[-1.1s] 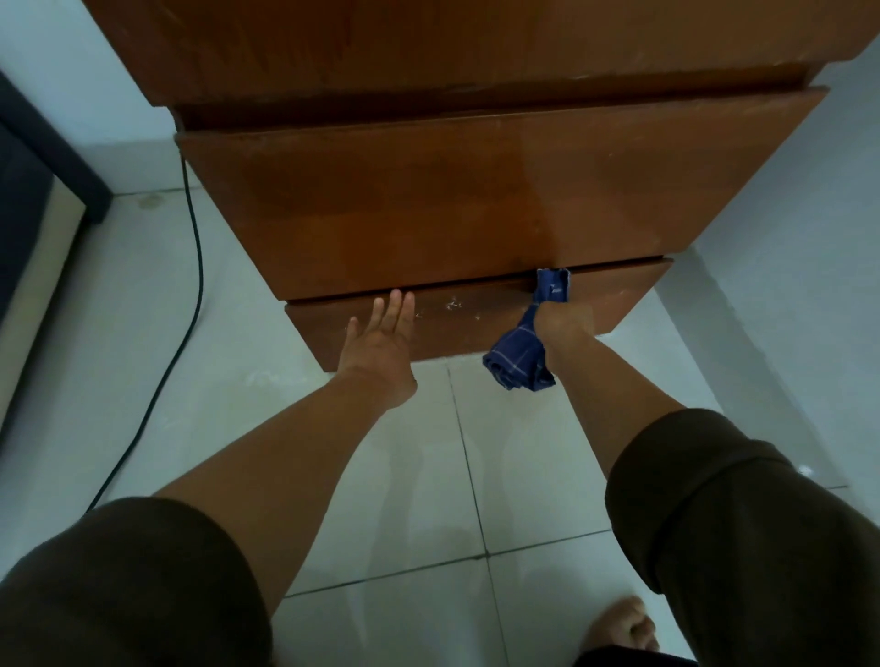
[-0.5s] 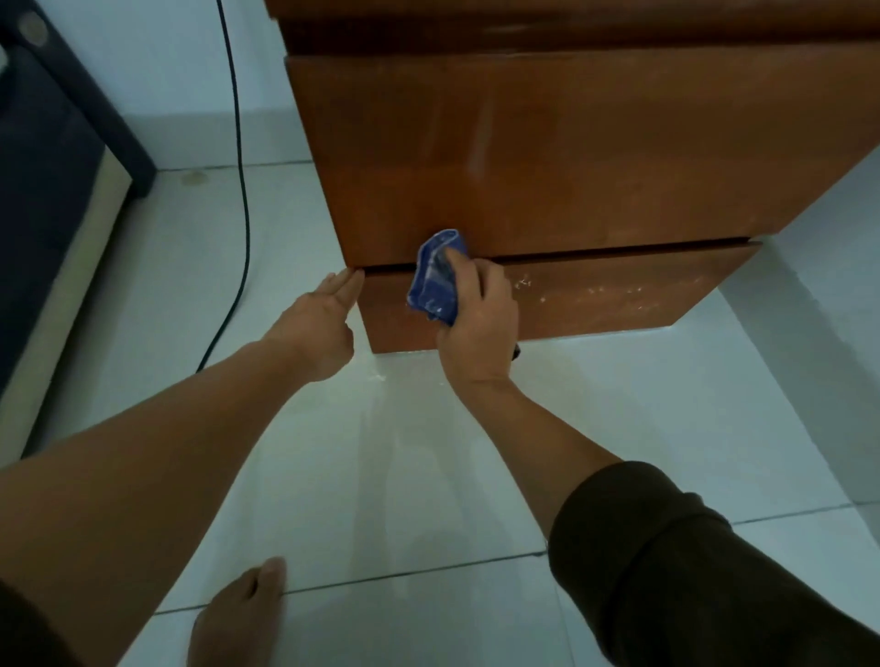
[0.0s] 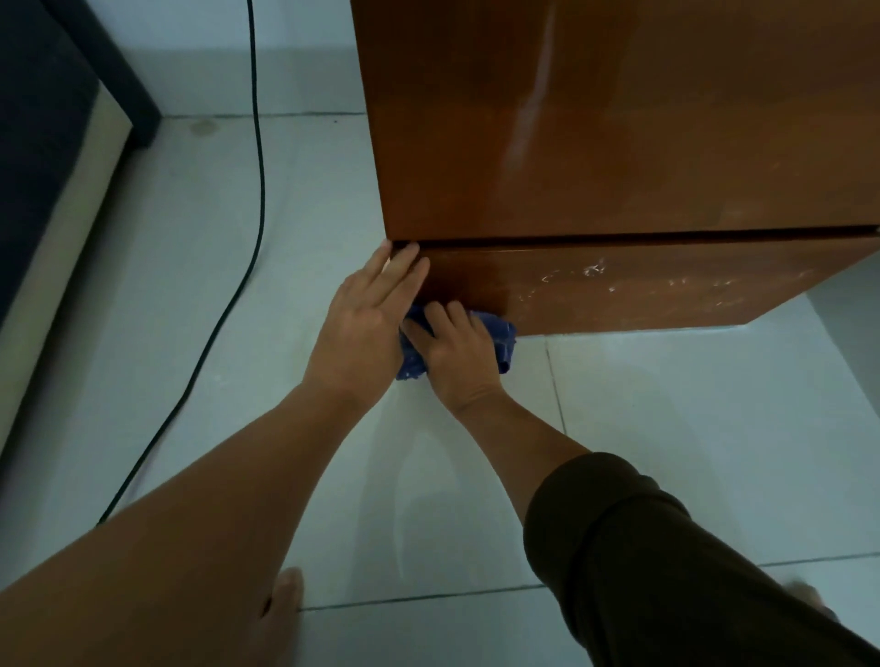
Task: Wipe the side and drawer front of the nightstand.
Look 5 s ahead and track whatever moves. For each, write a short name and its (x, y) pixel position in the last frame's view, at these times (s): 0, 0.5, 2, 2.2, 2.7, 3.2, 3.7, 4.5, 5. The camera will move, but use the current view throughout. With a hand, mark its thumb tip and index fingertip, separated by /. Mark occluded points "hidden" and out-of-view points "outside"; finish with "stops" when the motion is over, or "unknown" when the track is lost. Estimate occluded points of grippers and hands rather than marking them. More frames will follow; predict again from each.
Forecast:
blue checked cloth: (457, 342) (477, 344) (555, 345) (556, 353) (666, 297) (633, 352) (727, 306) (798, 277) (726, 350)
left hand: (391, 309)/(415, 262) (405, 314)/(426, 256) (490, 318)/(527, 241) (489, 318)/(528, 242) (556, 319)/(606, 242) (614, 303)/(663, 236) (635, 300)/(697, 237) (694, 287)/(748, 232) (741, 277)/(785, 227)
right hand: (426, 354)/(417, 333) (458, 341)/(451, 322) (532, 348)/(528, 340) (532, 375)/(527, 359) (642, 282)/(633, 274) (598, 354)/(595, 344) (703, 290)/(693, 286) (790, 263)/(791, 252) (690, 347)/(682, 338)

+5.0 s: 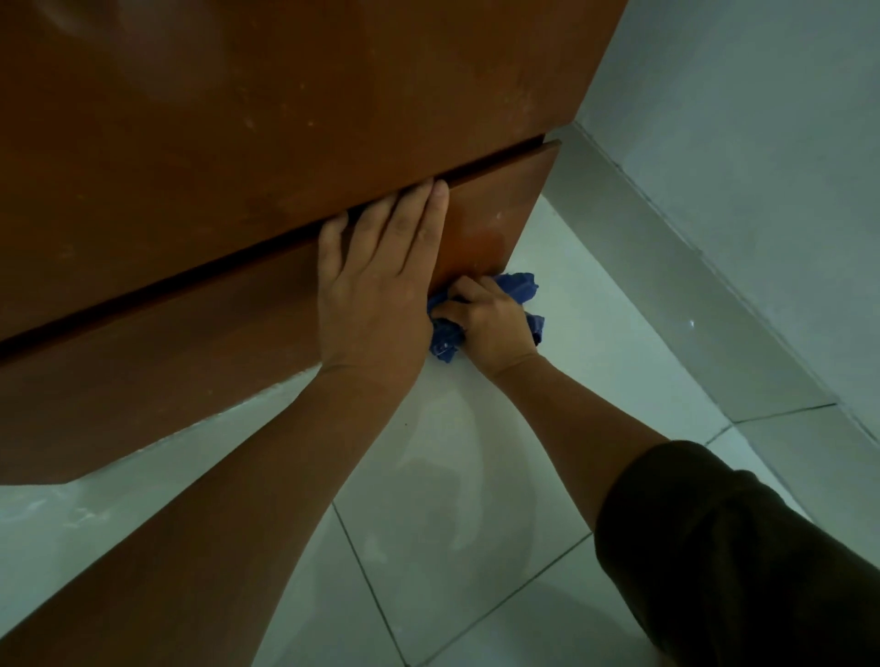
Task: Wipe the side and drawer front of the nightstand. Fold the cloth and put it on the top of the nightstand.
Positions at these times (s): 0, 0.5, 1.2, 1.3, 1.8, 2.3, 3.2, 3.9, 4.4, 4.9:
blue checked cloth: (484, 315) (530, 203) (514, 295) (493, 300) (541, 203) hidden hidden hidden hidden hidden
left hand: (407, 258)/(426, 179) (442, 238)/(464, 168) (437, 262)/(462, 163) (444, 281)/(472, 177) (365, 197)/(171, 46) unknown
right hand: (449, 326)/(438, 318) (528, 206)/(520, 183) (495, 301)/(480, 288) (496, 298)/(474, 270) (482, 94)/(449, 48) unknown

